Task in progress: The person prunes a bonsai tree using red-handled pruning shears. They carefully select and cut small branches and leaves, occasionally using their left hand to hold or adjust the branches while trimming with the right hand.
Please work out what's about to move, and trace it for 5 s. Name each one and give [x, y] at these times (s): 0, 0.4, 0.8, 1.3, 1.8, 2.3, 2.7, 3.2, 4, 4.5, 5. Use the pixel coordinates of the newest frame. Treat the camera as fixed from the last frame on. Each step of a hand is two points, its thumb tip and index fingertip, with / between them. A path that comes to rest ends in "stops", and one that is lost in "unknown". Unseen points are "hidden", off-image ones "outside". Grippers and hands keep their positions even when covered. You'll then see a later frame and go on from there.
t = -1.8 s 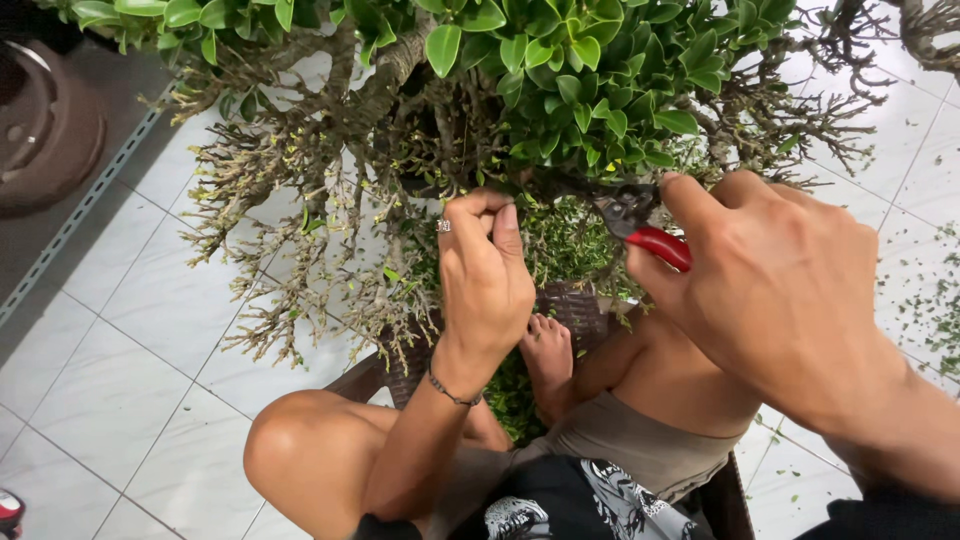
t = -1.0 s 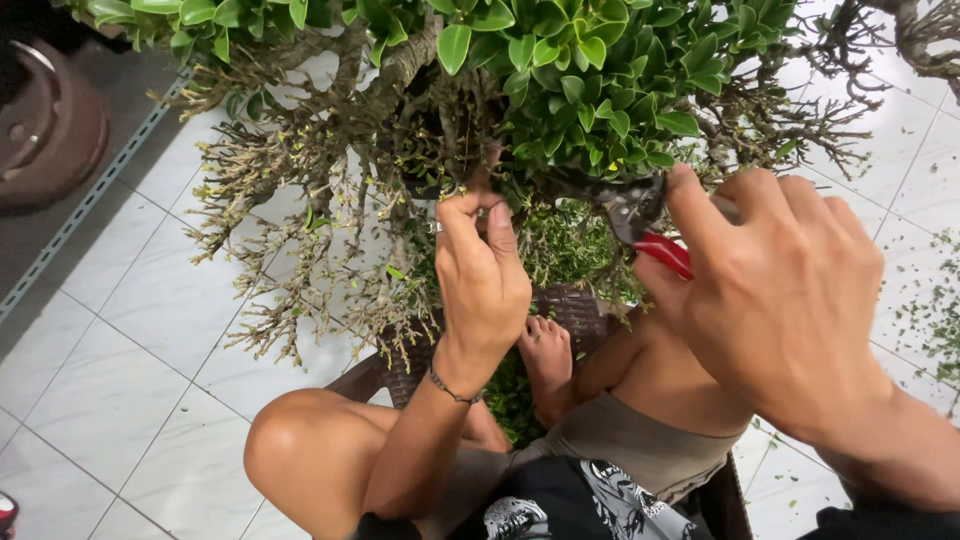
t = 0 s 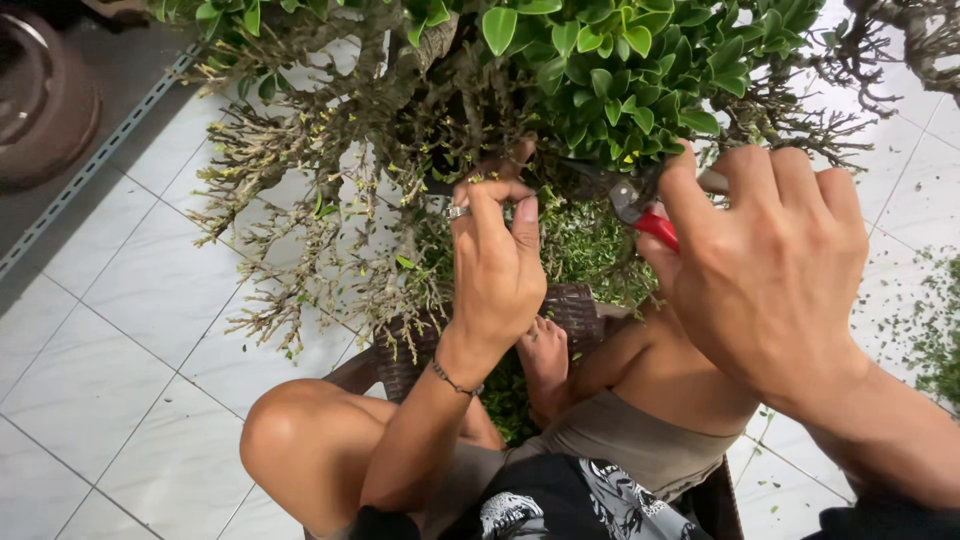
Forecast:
red-handled pruning shears: [638, 207] [632, 206] [642, 200] [643, 203] [644, 198] [714, 229] [754, 249] [746, 255] [750, 261] [755, 265] [768, 275]
left hand: [528, 206]/[521, 199] [525, 208]/[518, 197] [535, 214]/[530, 210] [534, 212]/[528, 210] [537, 212]/[530, 213] [504, 194]/[492, 191] [537, 189]/[566, 152] [523, 198]/[557, 182] [563, 167]/[549, 162] [576, 192]/[548, 157] [583, 178]/[580, 172]
right hand: [644, 225]/[684, 166] [638, 226]/[676, 188] [631, 209]/[702, 185] [638, 216]/[701, 177] [625, 210]/[700, 194] [714, 248]/[750, 193] [747, 267]/[788, 211] [741, 280]/[769, 222] [728, 276]/[772, 229] [732, 279]/[778, 235] [752, 291]/[793, 244]

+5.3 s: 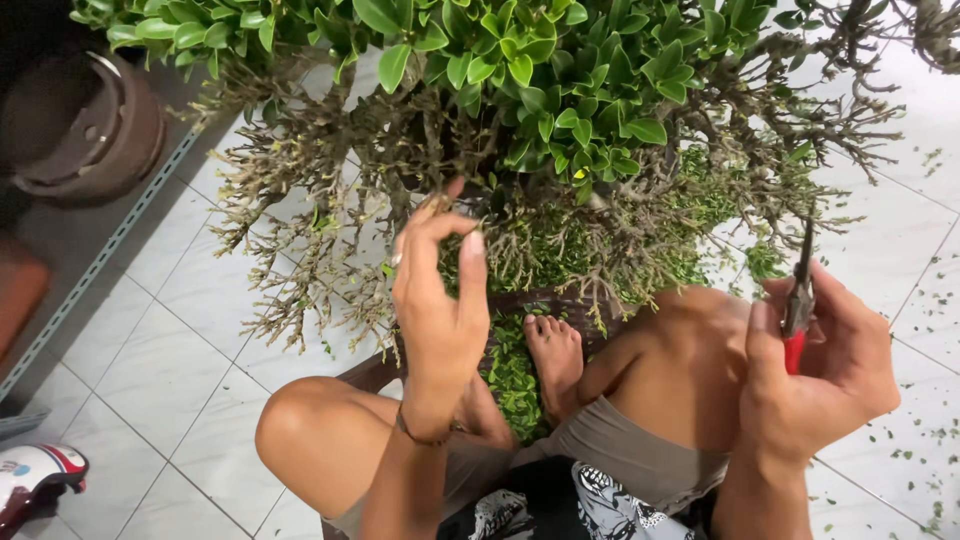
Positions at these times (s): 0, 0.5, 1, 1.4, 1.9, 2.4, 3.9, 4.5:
red-handled pruning shears: [798, 307] [797, 303] [805, 305] [794, 397] [751, 399] [788, 402] [608, 304] [531, 259]
small green leaf: hidden [485, 208] [472, 210] [461, 212] [482, 233] [474, 240] hidden hidden
left hand: [471, 241]/[471, 232] [413, 301]/[446, 260] [493, 239]/[499, 190] [461, 242]/[466, 229] [496, 250]/[497, 245] [499, 254]/[498, 249] [409, 246]/[426, 195] [412, 190]/[425, 183]
right hand: [766, 298]/[819, 270] [765, 296]/[813, 281] [769, 307]/[820, 289] [763, 424]/[771, 348] [739, 443]/[709, 366] [776, 452]/[737, 367] [579, 328]/[605, 263] [503, 291]/[568, 255]

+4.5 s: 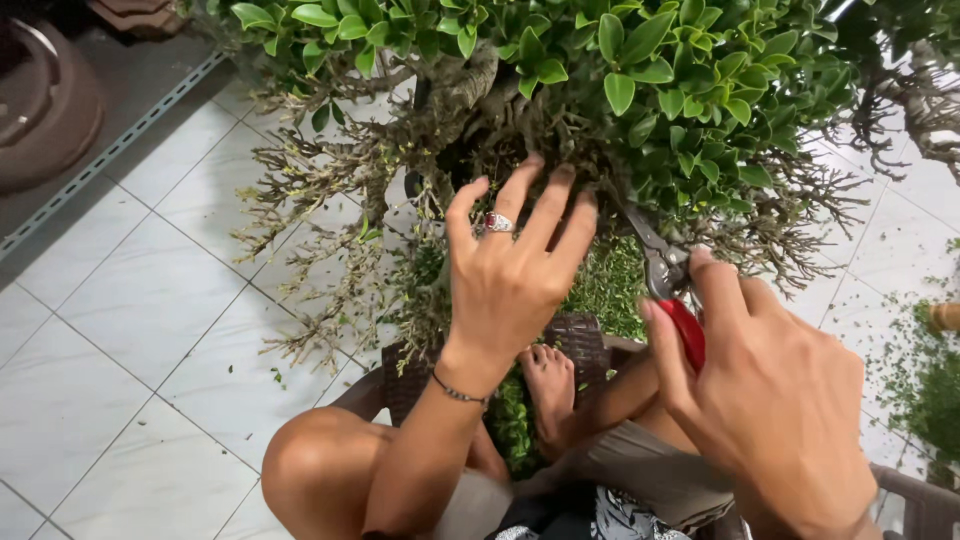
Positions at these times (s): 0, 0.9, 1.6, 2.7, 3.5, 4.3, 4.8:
red-handled pruning shears: [666, 279] [643, 226] [655, 218] [621, 186] [611, 175] [742, 207] [750, 212]
left hand: [574, 203]/[586, 198] [556, 196]/[565, 201] [552, 195]/[565, 199] [556, 203]/[564, 208] [552, 208]/[563, 208] [554, 133]/[552, 90] [526, 115]/[519, 129]
right hand: [643, 308]/[697, 277] [607, 206]/[657, 213] [618, 196]/[659, 207] [605, 202]/[679, 156] [599, 191]/[662, 163] [711, 230]/[801, 181] [721, 233]/[805, 185]

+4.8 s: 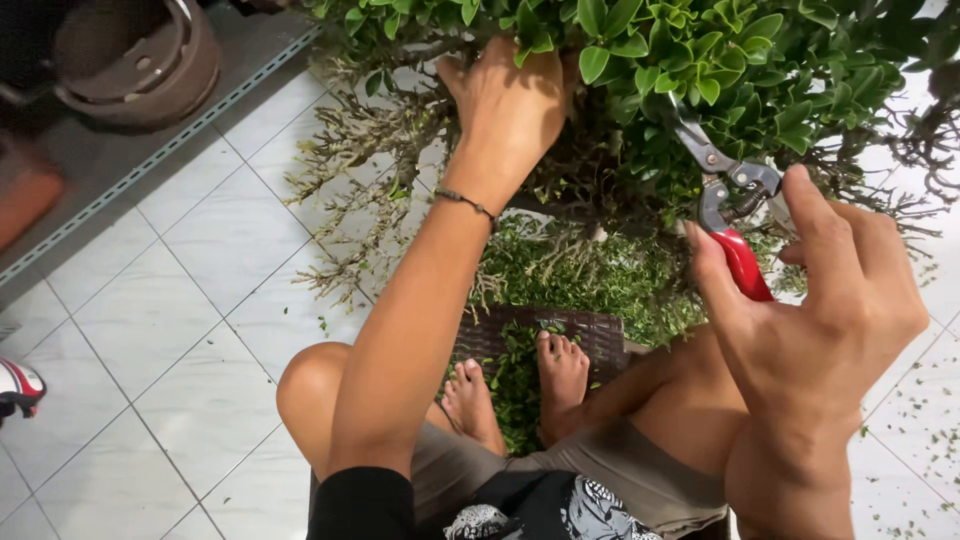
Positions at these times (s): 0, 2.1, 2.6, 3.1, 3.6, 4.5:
red-handled pruning shears: [730, 201] [715, 204] [725, 208] [735, 205] [735, 205] [767, 197]
right hand: [701, 220]/[786, 177] [689, 229]/[763, 177] [697, 230]/[776, 177] [708, 227]/[788, 176] [709, 232]/[790, 177] [728, 219]/[817, 169]

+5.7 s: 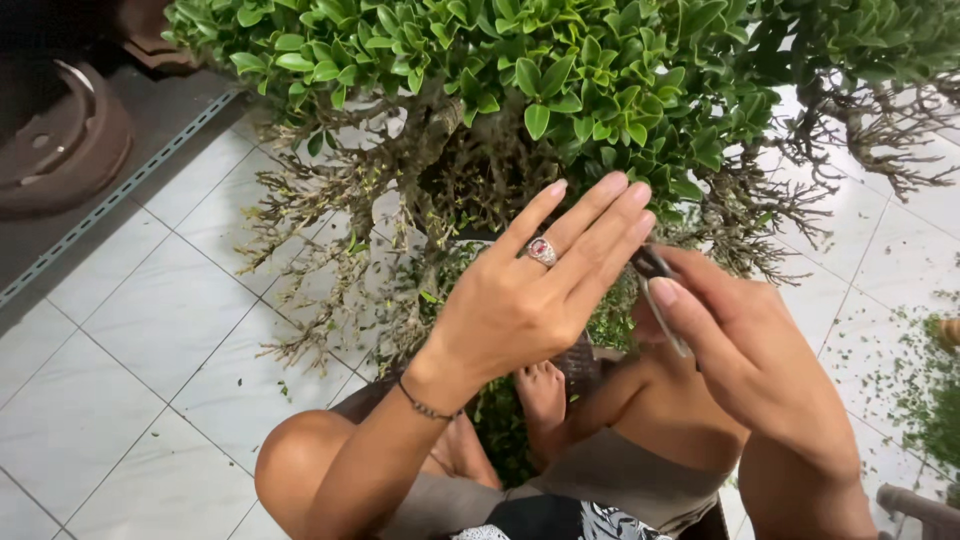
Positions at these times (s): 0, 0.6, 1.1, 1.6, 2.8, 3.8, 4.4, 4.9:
red-handled pruning shears: [655, 273] [647, 273] [633, 260] [625, 251] [678, 240] [677, 218] [665, 210] [662, 208]
left hand: [605, 267]/[651, 214] [592, 272]/[636, 219] [574, 259]/[622, 204] [569, 249]/[614, 197] [596, 249]/[641, 195] [577, 254]/[635, 197] [572, 242]/[623, 186] [565, 241]/[620, 183]
right hand: [660, 288]/[628, 260] [649, 297]/[628, 259] [634, 277]/[607, 278] [625, 264]/[608, 267] [652, 262]/[706, 192] [660, 256]/[712, 160] [644, 241]/[701, 155] [647, 240]/[691, 157]

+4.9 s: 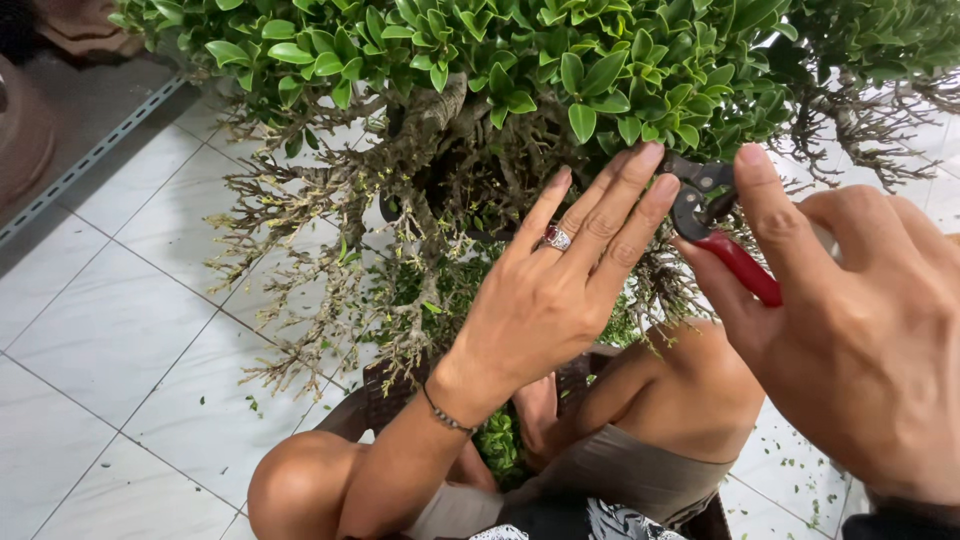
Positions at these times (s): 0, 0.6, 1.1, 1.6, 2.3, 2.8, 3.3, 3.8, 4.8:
red-handled pruning shears: [705, 207] [694, 198] [662, 273] [648, 245] [675, 287] [686, 270] [718, 279] [705, 269] [717, 249]
left hand: [604, 245]/[668, 182] [595, 239]/[655, 178] [601, 271]/[639, 219] [594, 244]/[636, 189] [629, 285]/[691, 236] [640, 274]/[694, 218] [666, 289]/[722, 235] [672, 270]/[732, 218] [674, 253]/[738, 194]
right hand: [686, 241]/[741, 153] [679, 228]/[737, 141] [648, 298]/[658, 239] [634, 263]/[655, 213] [700, 309]/[688, 263] [698, 287]/[672, 274] [746, 287]/[691, 329] [733, 264]/[695, 354] [745, 239]/[721, 356]

